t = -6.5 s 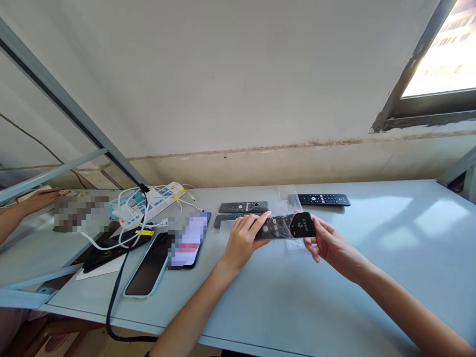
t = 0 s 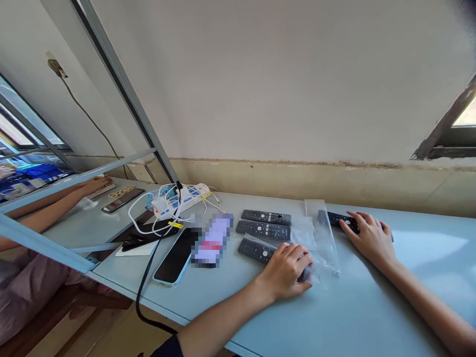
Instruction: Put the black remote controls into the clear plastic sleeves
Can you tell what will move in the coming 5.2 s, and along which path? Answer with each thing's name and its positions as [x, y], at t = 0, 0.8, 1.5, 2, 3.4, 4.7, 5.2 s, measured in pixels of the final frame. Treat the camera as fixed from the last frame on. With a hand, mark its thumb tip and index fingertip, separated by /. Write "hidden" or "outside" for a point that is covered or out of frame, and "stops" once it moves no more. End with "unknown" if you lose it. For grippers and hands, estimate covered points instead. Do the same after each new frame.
black remote control: [272, 259] [271, 258] [270, 259] [262, 254] [261, 236] stops
clear plastic sleeve: [278, 261] [277, 260] [276, 261] [267, 256] [267, 237] stops
clear plastic sleeve: [322, 236] [322, 236] [322, 236] [322, 236] [322, 236] [348, 263] [280, 196]
left hand: [308, 278]/[310, 267] [309, 277]/[312, 265] [325, 295]/[312, 252] [286, 246]/[277, 221] [327, 262]/[322, 263] [342, 273]/[343, 274] [279, 205]/[280, 204]
right hand: [341, 221]/[343, 214] [344, 223]/[347, 217] [343, 223]/[346, 219] [343, 221]/[345, 219] [344, 222]/[345, 219] [344, 222]/[346, 219] [346, 219]/[354, 216]

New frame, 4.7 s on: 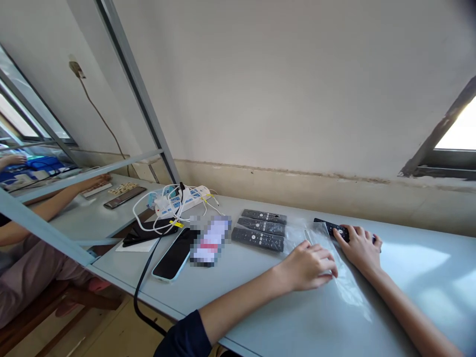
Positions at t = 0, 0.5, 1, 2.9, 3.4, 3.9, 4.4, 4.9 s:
black remote control: [345, 233] [349, 232] [346, 231] hidden [334, 229] [331, 236] [332, 239] [331, 241]
clear plastic sleeve: [336, 268] [277, 202] [286, 244] [278, 238] [283, 243] [280, 237] [269, 234] [271, 232]
left hand: [330, 277]/[331, 278] [276, 210]/[277, 209] [269, 228]/[257, 215] [304, 280]/[318, 266] [282, 267]/[299, 253] [290, 259]/[295, 259] [284, 238]/[285, 243] [284, 242]/[284, 234]

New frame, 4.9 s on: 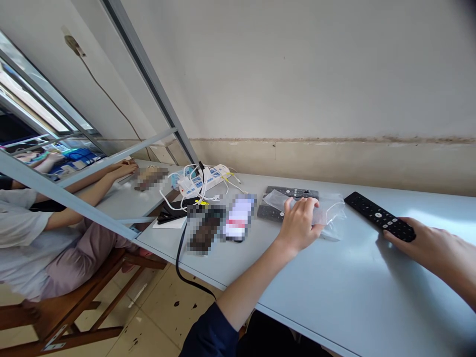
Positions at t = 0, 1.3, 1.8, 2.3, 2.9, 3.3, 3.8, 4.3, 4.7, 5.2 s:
black remote control: [379, 217] [389, 213] [375, 213] [371, 210] [371, 209] [385, 211] [396, 227] [391, 231] [339, 234] [332, 232]
clear plastic sleeve: [303, 208] [297, 205] [297, 214] [298, 212] [298, 214] [299, 214] [298, 216] [293, 227] [292, 227] [303, 228]
left hand: [320, 220]/[321, 211] [305, 209]/[314, 218] [311, 216]/[324, 214] [311, 213]/[316, 221] [309, 213]/[325, 219] [311, 209]/[319, 218] [326, 213]/[333, 213] [332, 237]/[329, 228] [337, 237]/[329, 229] [343, 238]/[337, 219]
right hand: [383, 227]/[395, 230] [413, 222]/[392, 228] [410, 223]/[375, 229] [396, 217]/[376, 214] [407, 223]/[370, 225] [412, 211]/[420, 205] [438, 215]/[433, 212] [423, 221]/[423, 219] [368, 229]/[360, 222] [371, 223]/[343, 218]

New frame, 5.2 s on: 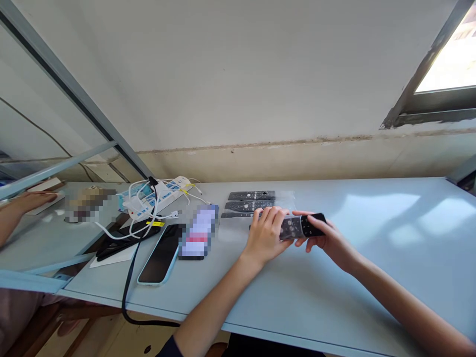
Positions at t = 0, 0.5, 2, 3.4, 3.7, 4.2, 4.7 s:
black remote control: [245, 214] [245, 214] [245, 214] [259, 216] [269, 216] [273, 217] [273, 217]
clear plastic sleeve: [249, 214] [249, 214] [249, 214] [265, 217] [275, 217] [279, 217] [279, 217]
black remote control: [286, 228] [295, 210] [240, 231] [263, 233] [276, 233] stops
clear plastic sleeve: [262, 229] [271, 214] [246, 232] [269, 234] [283, 233] stops
black remote in clear sleeve: [248, 205] [248, 205] [248, 205] [261, 203] [270, 204] stops
left hand: [294, 232]/[287, 215] [283, 221]/[276, 203] [263, 228]/[269, 228] [281, 221]/[271, 198] [286, 211]/[278, 196] [265, 208]/[255, 196] [242, 202]/[240, 196]
right hand: [307, 215]/[290, 214] [327, 199]/[308, 203] [315, 204]/[314, 206] [324, 209]/[318, 210] [330, 205]/[326, 205] [318, 211]/[315, 209] [330, 215]/[320, 206]

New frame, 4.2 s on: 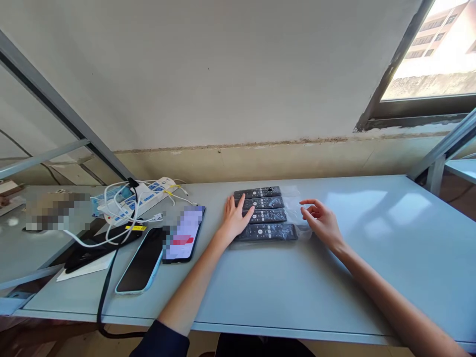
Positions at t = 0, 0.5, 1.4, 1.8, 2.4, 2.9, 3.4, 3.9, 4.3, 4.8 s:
black remote control: [260, 215] [260, 215] [260, 215] [260, 217] [281, 219] [302, 229] [302, 224] [306, 222] stops
clear plastic sleeve: [266, 215] [266, 215] [266, 215] [266, 217] [286, 225] [304, 238] [305, 235] [310, 233] [313, 232] [314, 230]
black remote control: [266, 232] [266, 232] [266, 232] [264, 230] [275, 225] [285, 229] [285, 225] [288, 221] [289, 221] [293, 225]
clear plastic sleeve: [272, 232] [272, 232] [272, 232] [269, 231] [283, 233] [287, 240] [287, 234] [291, 230] [292, 232] [297, 236]
black remote in clear sleeve: [257, 192] [257, 192] [257, 192] [258, 192] [300, 197] [333, 215] [335, 218] [344, 222] [342, 222] [339, 215]
black remote in clear sleeve: [259, 203] [259, 203] [259, 203] [260, 204] [291, 208] [317, 224] [318, 222] [322, 221] [323, 220] [324, 217]
left hand: [252, 207]/[242, 195] [230, 202]/[228, 197] [233, 202]/[229, 196] [226, 192]/[221, 187] [243, 202]/[239, 193] [283, 234]/[287, 220] [292, 254]/[295, 228] [300, 245]/[300, 225] [292, 248]/[296, 227] [268, 215]/[266, 216]
right hand: [300, 208]/[299, 206] [312, 212]/[303, 203] [263, 248]/[249, 215] [242, 244]/[225, 209] [251, 211]/[266, 191] [281, 199]/[299, 187] [326, 206]/[325, 200] [332, 215]/[328, 203] [322, 195]/[315, 194] [296, 209]/[291, 212]

